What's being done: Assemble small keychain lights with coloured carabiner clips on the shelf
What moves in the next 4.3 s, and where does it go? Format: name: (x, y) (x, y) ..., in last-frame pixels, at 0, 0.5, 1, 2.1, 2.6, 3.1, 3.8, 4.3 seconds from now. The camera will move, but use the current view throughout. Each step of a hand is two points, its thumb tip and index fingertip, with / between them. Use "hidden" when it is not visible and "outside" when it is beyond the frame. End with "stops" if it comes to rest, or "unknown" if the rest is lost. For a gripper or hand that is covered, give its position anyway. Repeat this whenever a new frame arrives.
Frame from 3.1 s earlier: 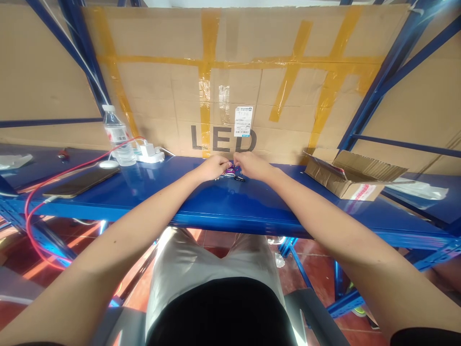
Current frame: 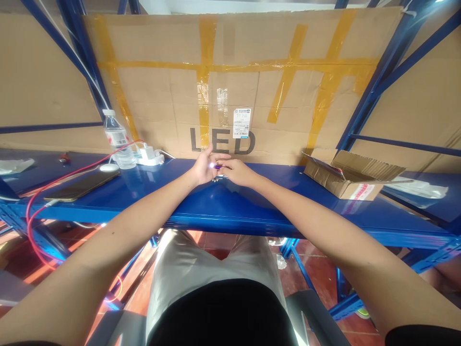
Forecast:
left hand: (211, 138)/(231, 157) (210, 138)/(231, 155) (210, 137)/(229, 154) (208, 139)/(230, 153) (206, 138)/(227, 151) (205, 136)/(225, 151) (217, 170)/(216, 169) (211, 177)/(212, 174)
right hand: (221, 169)/(213, 173) (220, 169)/(214, 174) (222, 168)/(212, 170) (225, 167)/(215, 169) (226, 167)/(214, 162) (226, 165)/(218, 166) (233, 169)/(231, 169) (227, 173)/(231, 178)

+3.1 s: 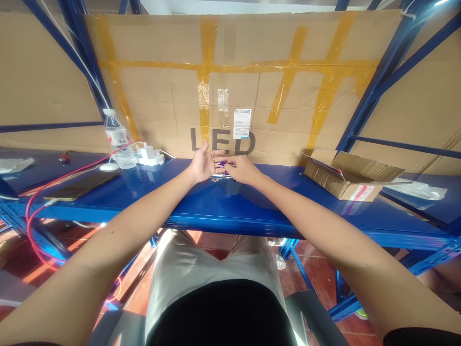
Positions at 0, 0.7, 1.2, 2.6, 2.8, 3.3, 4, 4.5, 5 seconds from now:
black carabiner clip: hidden (187, 180) (187, 180) (187, 180) (187, 179) (200, 180) (231, 166) (236, 162) (236, 166)
left hand: (205, 137)/(225, 151) (217, 171)/(216, 169) (211, 177)/(212, 175) (210, 169)/(205, 168) (196, 176)/(188, 175) (207, 179)/(204, 177) (229, 162)/(220, 164) (214, 176)/(216, 175) (214, 183)/(216, 182)
right hand: (227, 166)/(219, 166) (233, 169)/(231, 169) (227, 174)/(231, 178) (238, 181)/(244, 179) (241, 184)/(243, 182) (237, 179)/(243, 179) (224, 172)/(225, 171) (231, 165)/(237, 170) (230, 171)/(234, 174)

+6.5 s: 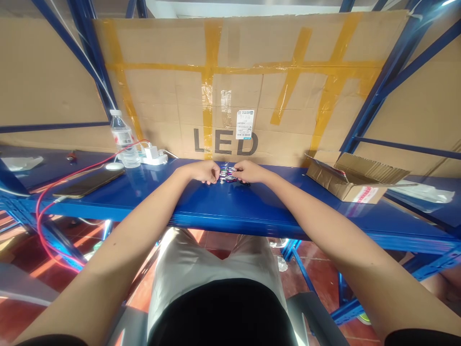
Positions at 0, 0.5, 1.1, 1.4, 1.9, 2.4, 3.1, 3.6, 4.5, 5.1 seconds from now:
black carabiner clip: (238, 169) (240, 168) (241, 169) (240, 170) (240, 168) (239, 168) (239, 168) (240, 168) (236, 179) (244, 173)
purple keychain light: hidden hidden hidden hidden (231, 176) (227, 163) (229, 166) (229, 168) (228, 178) (230, 179)
left hand: (215, 184)/(216, 182) (229, 183)/(230, 182) (226, 183)/(227, 185) (227, 184)/(229, 186) (226, 185)/(228, 185) (229, 167)/(231, 165) (232, 168)/(233, 169) (233, 171)/(234, 171) (228, 185)/(231, 186) (231, 188)/(232, 188)
right hand: (233, 175)/(239, 177) (236, 174)/(240, 175) (236, 175)/(240, 176) (235, 176)/(240, 176) (233, 173)/(238, 176) (234, 172)/(237, 175) (233, 173)/(231, 174) (233, 174)/(230, 173) (240, 180)/(233, 185) (244, 180)/(236, 181)

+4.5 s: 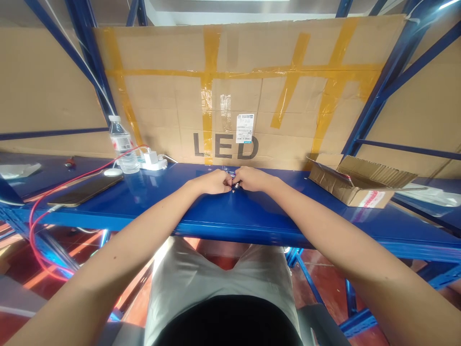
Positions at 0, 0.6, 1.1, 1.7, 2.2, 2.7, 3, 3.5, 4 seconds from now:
black carabiner clip: (237, 184) (245, 178) (243, 175) (243, 178) (245, 178) (245, 178) (245, 177) hidden hidden
left hand: (228, 190)/(232, 191) (232, 194)/(232, 193) (236, 182)/(233, 179) (232, 185)/(234, 182) (235, 187)/(238, 190) (237, 191)/(239, 192) (236, 186)/(236, 186) (241, 179)/(246, 176) (241, 179)/(247, 176)
right hand: (241, 185)/(234, 190) (245, 184)/(237, 186) (239, 183)/(238, 184) (238, 186)/(242, 188) (242, 187)/(244, 188) (245, 186)/(244, 187) (242, 185)/(242, 185) (240, 184)/(236, 184) (241, 184)/(237, 184)

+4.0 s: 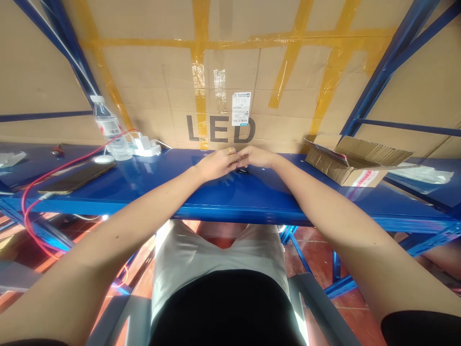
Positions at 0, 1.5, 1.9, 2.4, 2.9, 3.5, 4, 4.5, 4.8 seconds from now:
left hand: (237, 163)/(243, 159) (228, 170)/(231, 172) (231, 171)/(234, 173) (232, 168)/(234, 174) unknown

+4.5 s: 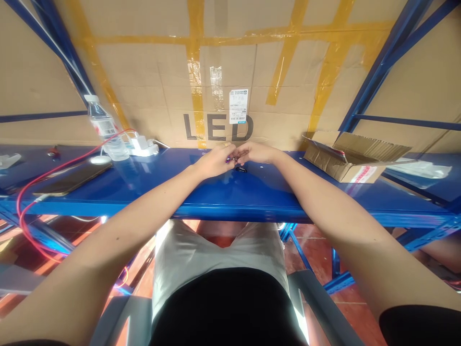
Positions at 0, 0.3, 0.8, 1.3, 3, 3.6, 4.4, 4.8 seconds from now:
black carabiner clip: (238, 161) (236, 161) (234, 161) (230, 163) (229, 164) (230, 164) (226, 163) (232, 158)
purple keychain light: hidden hidden hidden hidden hidden (219, 165) (216, 158) (221, 154)
left hand: (234, 161)/(234, 160) (235, 163)/(235, 161) (225, 161)/(228, 161) (217, 169)/(218, 170) (217, 167)/(216, 170) (217, 172)/(219, 172) (218, 164)/(218, 164) (226, 158)/(228, 157)
right hand: (236, 164)/(229, 162) (237, 165)/(229, 161) (237, 165)/(233, 162) (230, 173)/(228, 168) (230, 174)/(223, 172) (232, 173)/(226, 170) (227, 172)/(223, 167) (231, 168)/(225, 164)

